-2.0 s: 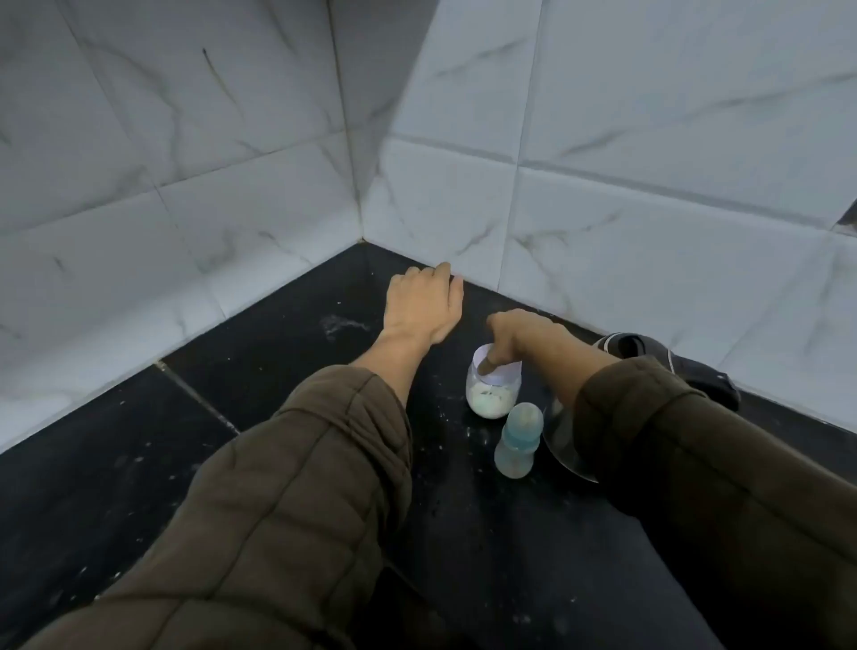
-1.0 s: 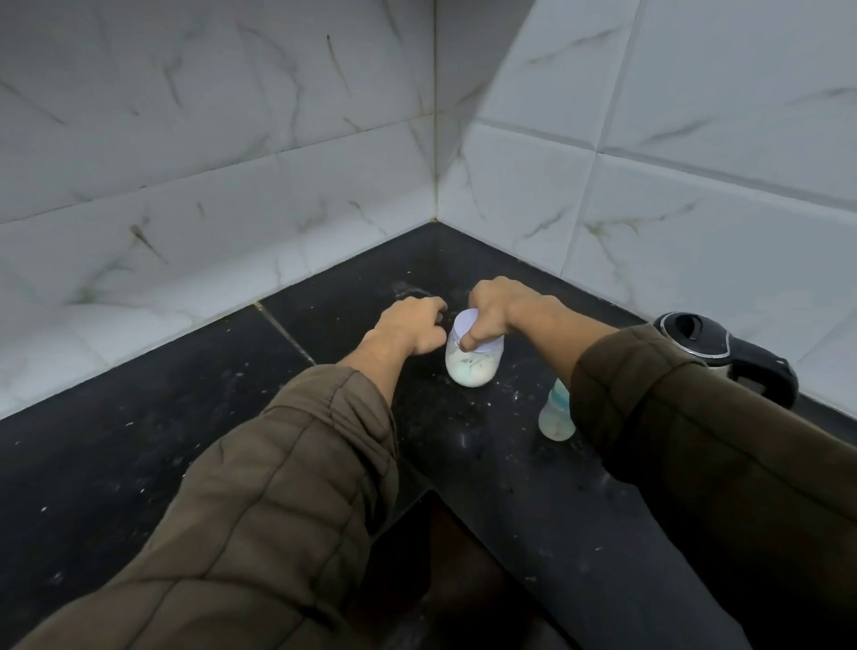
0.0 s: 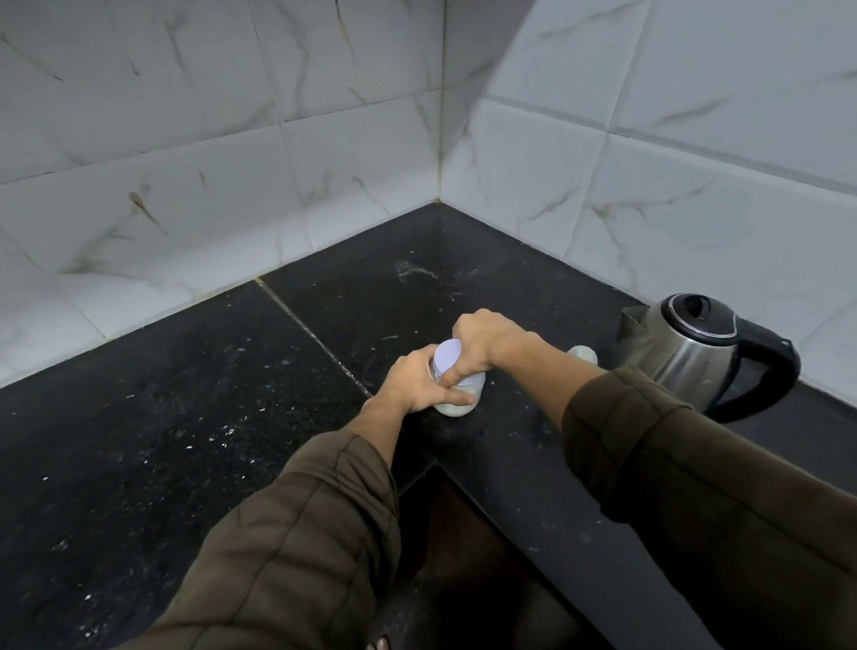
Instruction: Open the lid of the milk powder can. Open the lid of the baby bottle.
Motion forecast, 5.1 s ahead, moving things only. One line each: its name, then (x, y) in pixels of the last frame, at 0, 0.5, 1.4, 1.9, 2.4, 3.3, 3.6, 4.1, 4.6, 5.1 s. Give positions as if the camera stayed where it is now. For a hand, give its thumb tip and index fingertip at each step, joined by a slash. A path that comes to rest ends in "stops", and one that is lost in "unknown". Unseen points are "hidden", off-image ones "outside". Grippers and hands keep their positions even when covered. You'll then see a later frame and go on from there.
glass jar of milk powder: (459, 394) (457, 391) (457, 390) (453, 391) (454, 374) stops
lavender jar lid: (453, 358) (451, 358) (451, 356) (449, 362) (430, 273) (375, 357) (378, 363) stops
left hand: (470, 400)/(450, 361) (467, 400)/(453, 367) (464, 403)/(452, 372) (463, 403)/(448, 370) (435, 385)/(392, 326) (330, 344)/(325, 310) (357, 321)/(354, 288) (513, 283)/(512, 250) (538, 315)/(541, 283) (502, 317)/(507, 287)
right hand: (444, 384)/(462, 355) (446, 384)/(456, 360) (447, 382)/(461, 350) (471, 376)/(430, 345) (416, 292)/(420, 246) (369, 370)/(393, 345) (390, 316)/(410, 307) (558, 282)/(565, 275) (573, 320)/(579, 311) (557, 363)/(567, 339)

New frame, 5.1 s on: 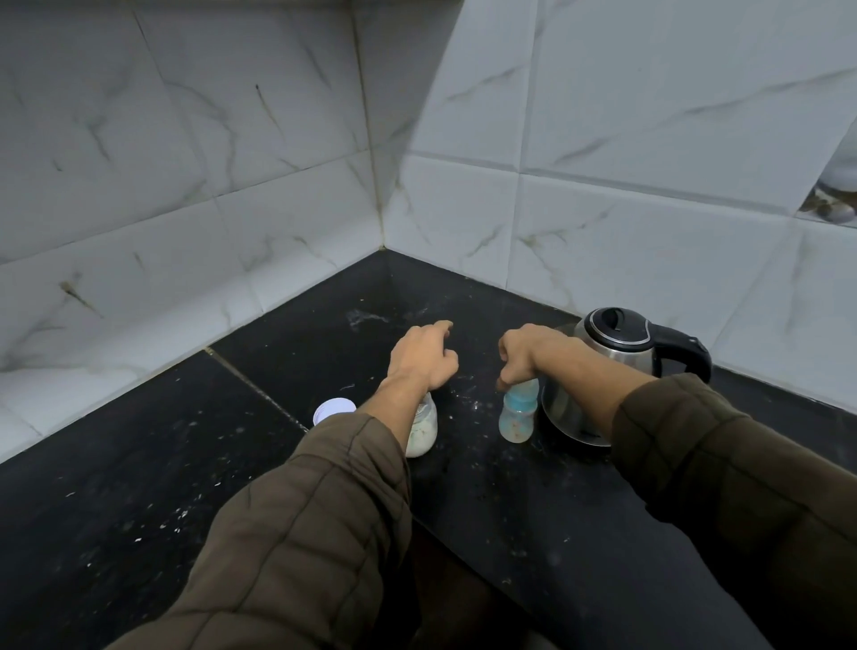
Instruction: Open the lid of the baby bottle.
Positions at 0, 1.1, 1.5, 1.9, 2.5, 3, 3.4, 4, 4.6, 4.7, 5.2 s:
clear baby bottle: (517, 422) (519, 409) (513, 420) (508, 403) (517, 407) (516, 397) (505, 382) stops
clear dome bottle cap: (524, 383) (535, 364) (550, 358) (566, 449) (577, 494) (581, 500) stops
teal bottle ring with nipple: (521, 398) (530, 380) (527, 384) (516, 368) (524, 373) (523, 357) (508, 344) stops
left hand: (446, 353)/(448, 323) (547, 399)/(537, 384) (535, 410)/(522, 385) (531, 386)/(511, 372) (539, 394)/(516, 373) (543, 383)/(523, 365) (530, 378)/(505, 363) (519, 382)/(505, 358) (522, 384)/(508, 364) (522, 384)/(509, 360) (522, 388)/(506, 366)
right hand: (502, 389)/(509, 365) (523, 375)/(535, 365) (555, 372)/(538, 353) (581, 461)/(563, 436) (578, 517)/(569, 474) (510, 359)/(535, 359) (492, 350)/(524, 351) (508, 361)/(493, 319) (503, 357)/(495, 319) (494, 349)/(511, 324) (503, 363)/(512, 340)

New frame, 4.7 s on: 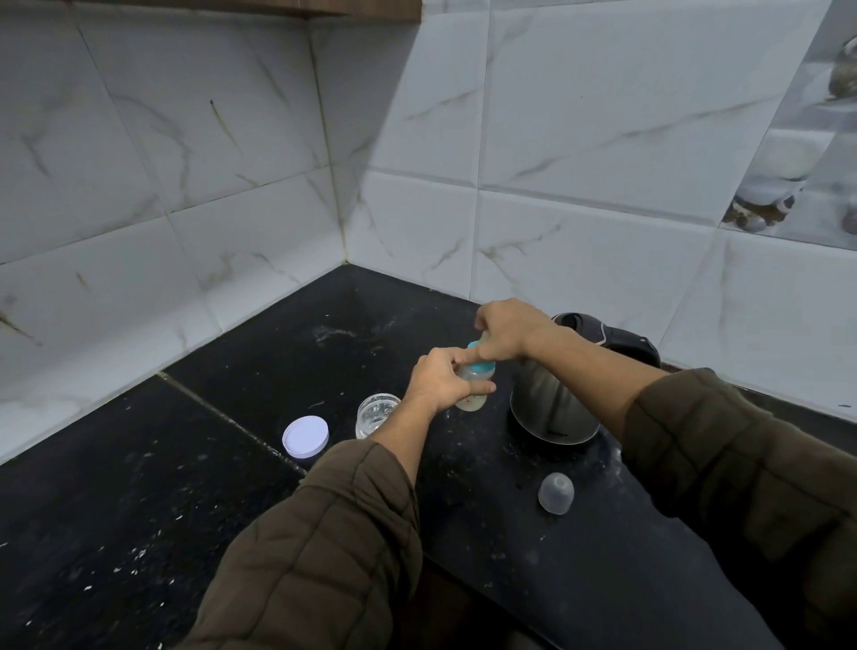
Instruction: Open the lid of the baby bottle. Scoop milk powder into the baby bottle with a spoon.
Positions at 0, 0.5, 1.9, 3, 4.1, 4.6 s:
glass jar of milk powder: (376, 417) (376, 417) (376, 417) (376, 417) (363, 417) (363, 396)
clear baby bottle: (473, 390) (473, 391) (483, 407) (473, 430) stops
teal bottle ring with nipple: (479, 354) (477, 351) (528, 478) (528, 490) stops
left hand: (492, 389)/(478, 367) (493, 393)/(476, 373) (505, 411)/(480, 396) (454, 330)/(444, 333) (394, 449)/(383, 405) (391, 428)/(378, 394)
right hand: (464, 357)/(479, 332) (474, 371)/(481, 348) (536, 494)/(530, 467) (477, 389)/(491, 385) (392, 441)/(403, 434) (393, 413)/(411, 409)

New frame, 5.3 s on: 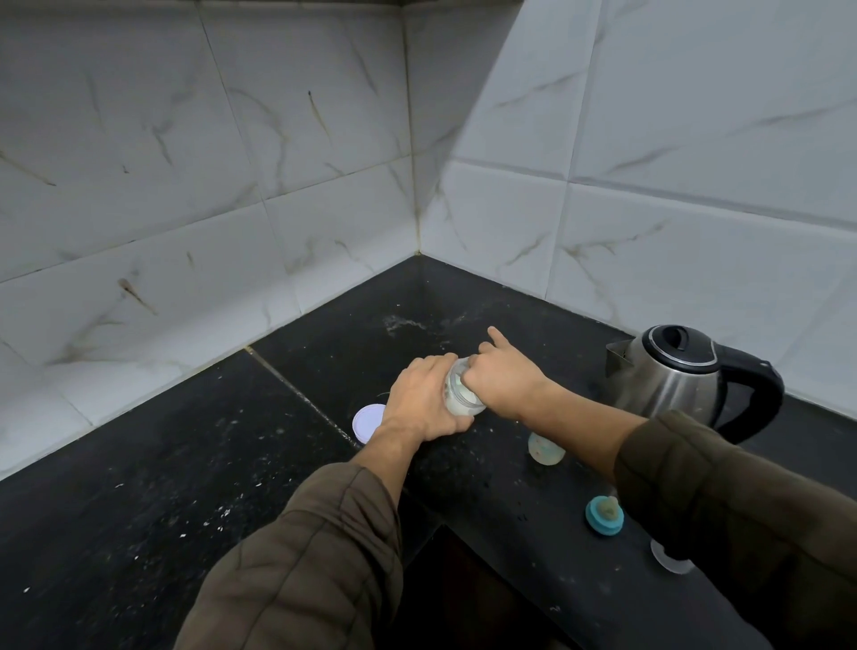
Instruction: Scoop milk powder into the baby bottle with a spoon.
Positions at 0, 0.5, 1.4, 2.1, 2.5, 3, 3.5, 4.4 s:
glass jar of milk powder: (461, 390) (467, 389) (469, 365) (467, 362) (459, 388) (440, 415) stops
small pale green scoop: hidden hidden (475, 363) (474, 353) (466, 366) (458, 379) (476, 366) (585, 392)
left hand: (473, 416)/(457, 377) (480, 417)/(465, 365) (487, 396)/(460, 357) (486, 391)/(456, 355) (480, 407)/(443, 373) (465, 437)/(421, 402) (485, 410)/(407, 343) (572, 462)/(537, 416)
right hand: (489, 381)/(479, 378) (488, 383)/(494, 391) (503, 355)/(495, 362) (501, 354)/(493, 356) (493, 374)/(488, 371) (491, 390)/(485, 386) (509, 380)/(502, 376) (614, 412)/(611, 410)

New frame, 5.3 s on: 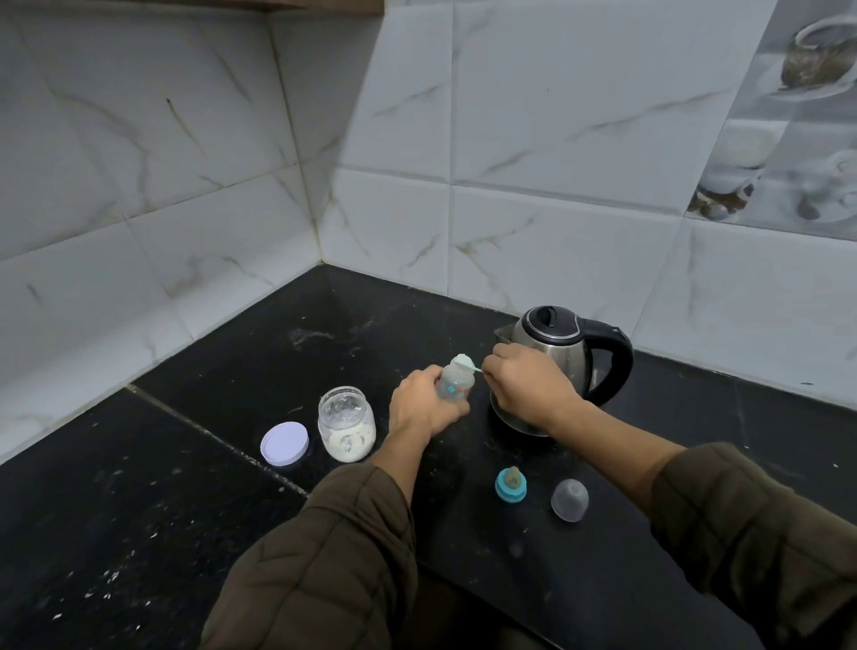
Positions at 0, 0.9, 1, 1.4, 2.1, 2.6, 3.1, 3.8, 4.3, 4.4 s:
clear baby bottle: (455, 383) (448, 392) (445, 404) (444, 422) stops
small pale green scoop: (467, 365) (465, 348) (461, 351) (451, 358) (399, 327) (346, 406) hidden hidden hidden hidden
left hand: (467, 405)/(451, 384) (461, 407)/(441, 392) (460, 417)/(441, 402) (455, 440)/(438, 420) (364, 321)/(335, 313) (310, 345)/(287, 340) (299, 358)/(286, 359) (336, 324)/(321, 317) (484, 323)/(467, 312) (501, 325)/(485, 318)
right hand: (493, 374)/(499, 378) (488, 360)/(485, 365) (488, 361)/(483, 364) (476, 369)/(473, 371) (421, 331)/(418, 331) (358, 386)/(348, 381) (347, 402)/(347, 405) (369, 354)/(369, 362) (524, 306)/(521, 297) (550, 308)/(549, 293)

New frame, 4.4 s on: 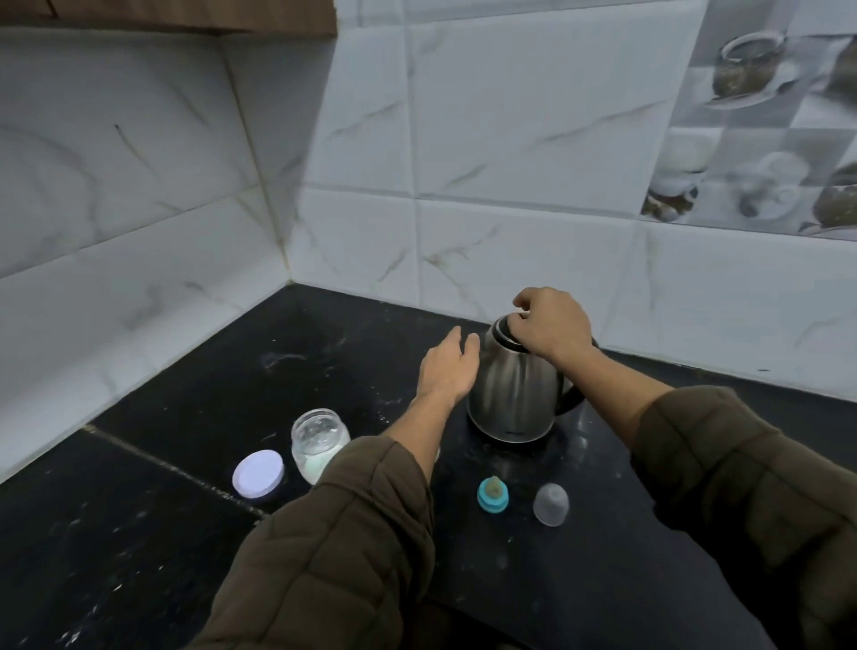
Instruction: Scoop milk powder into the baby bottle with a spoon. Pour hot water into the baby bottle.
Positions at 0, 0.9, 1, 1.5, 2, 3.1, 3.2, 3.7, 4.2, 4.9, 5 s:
clear baby bottle: (427, 442) (427, 442) (427, 442) (427, 442) (425, 417) (413, 401) stops
left hand: (472, 336)/(457, 329) (477, 344)/(465, 329) (468, 347)/(452, 332) (462, 434)/(406, 394) (444, 421)/(422, 407) (425, 414)/(414, 388) (426, 415)/(415, 387) stops
right hand: (518, 316)/(517, 301) (547, 323)/(576, 364) (547, 323)/(583, 360) (542, 316)/(572, 355) (516, 312)/(549, 344) (487, 312)/(533, 325) (488, 313)/(534, 325) (490, 314)/(539, 326) stops

